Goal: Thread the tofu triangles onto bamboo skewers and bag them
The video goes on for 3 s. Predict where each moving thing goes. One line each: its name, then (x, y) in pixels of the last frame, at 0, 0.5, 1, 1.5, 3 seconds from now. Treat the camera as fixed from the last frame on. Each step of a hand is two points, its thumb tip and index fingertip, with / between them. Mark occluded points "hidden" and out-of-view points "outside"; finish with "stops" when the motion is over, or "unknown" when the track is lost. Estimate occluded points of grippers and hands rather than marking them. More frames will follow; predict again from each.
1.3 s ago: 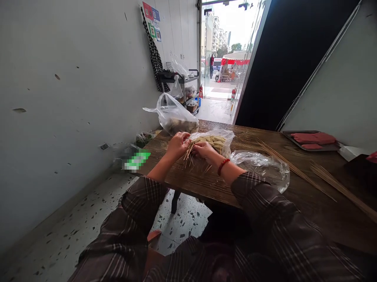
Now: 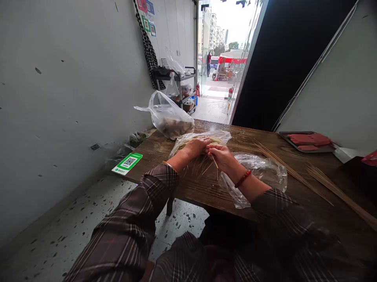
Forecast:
left hand: (208, 147)/(210, 146) (207, 148)/(209, 147) (207, 148)/(211, 143) (189, 140)/(191, 128) (169, 139)/(172, 139)
right hand: (206, 150)/(207, 148) (205, 151)/(206, 149) (204, 150)/(205, 148) (203, 145)/(203, 144) (229, 142)/(226, 133)

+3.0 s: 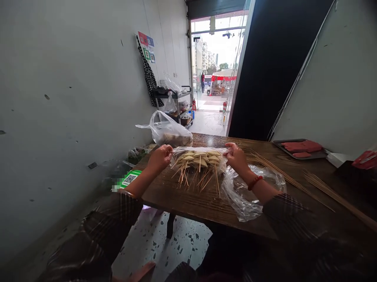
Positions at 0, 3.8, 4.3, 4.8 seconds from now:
plastic bag of tofu skewers: (199, 161) (205, 170) (204, 169) (202, 169)
left hand: (171, 154)/(173, 155) (201, 152)/(204, 151) (202, 161)/(201, 163) (200, 166)/(203, 160)
right hand: (227, 154)/(224, 146) (202, 161)/(201, 167) (203, 158)/(206, 168) (201, 163)/(203, 168)

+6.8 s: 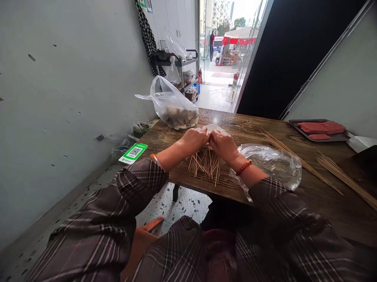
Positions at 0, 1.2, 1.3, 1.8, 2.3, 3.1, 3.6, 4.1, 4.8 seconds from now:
left hand: (204, 137)/(205, 137) (213, 147)/(211, 151) (211, 147)/(210, 151) (209, 143)/(209, 146) (209, 145)/(209, 149) (206, 143)/(208, 146) (206, 144)/(208, 147) (209, 143)/(208, 148) (208, 143)/(212, 144)
right hand: (209, 137)/(210, 140) (212, 151)/(213, 153) (211, 150)/(212, 153) (212, 147)/(215, 154) (218, 149)/(221, 156) (218, 138)/(216, 145) (211, 138)/(214, 148) (209, 142)/(209, 144) (210, 141)/(209, 146)

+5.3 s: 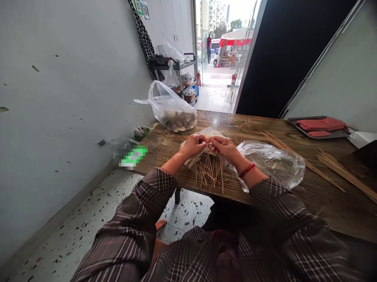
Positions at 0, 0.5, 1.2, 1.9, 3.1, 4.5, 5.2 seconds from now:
left hand: (205, 143)/(206, 145) (208, 145)/(208, 147) (206, 147)/(210, 147) (211, 145)/(209, 149) (211, 142)/(212, 145) (213, 145)/(213, 142) (213, 144)/(217, 142)

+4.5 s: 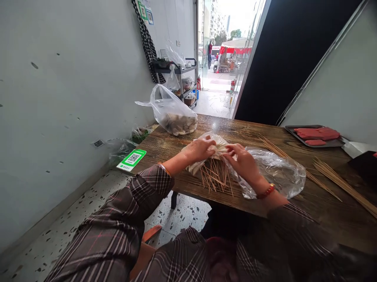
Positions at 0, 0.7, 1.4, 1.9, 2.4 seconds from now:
plastic bag of tofu skewers: (208, 155) (209, 150) (205, 143) (213, 128) (207, 130)
left hand: (214, 150)/(214, 147) (215, 149)/(218, 147) (209, 123)/(208, 124) (217, 112)/(219, 113) (188, 114)/(185, 98)
right hand: (225, 153)/(225, 150) (298, 183)/(293, 179) (298, 185)/(290, 182) (293, 188)/(289, 186) (293, 189)/(290, 187)

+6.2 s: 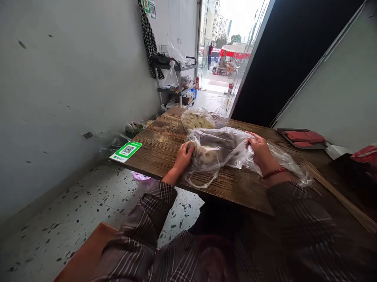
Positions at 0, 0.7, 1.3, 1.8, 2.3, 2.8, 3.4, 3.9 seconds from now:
plastic bag of mushrooms: (217, 151) (219, 149) (212, 147) (214, 145) (211, 149) (219, 142) (220, 146) (215, 148)
left hand: (193, 147)/(193, 143) (201, 175)/(203, 170) (193, 120)/(187, 111) (194, 135)/(200, 120) (185, 140)/(182, 134) (208, 154)/(207, 138) (207, 166)/(212, 163) (191, 168)/(192, 166)
right hand: (246, 137)/(243, 133) (234, 173)/(229, 168) (235, 148)/(232, 135) (237, 131)/(234, 126) (239, 142)/(239, 136) (221, 160)/(217, 147) (219, 183)/(217, 183) (214, 149)/(209, 147)

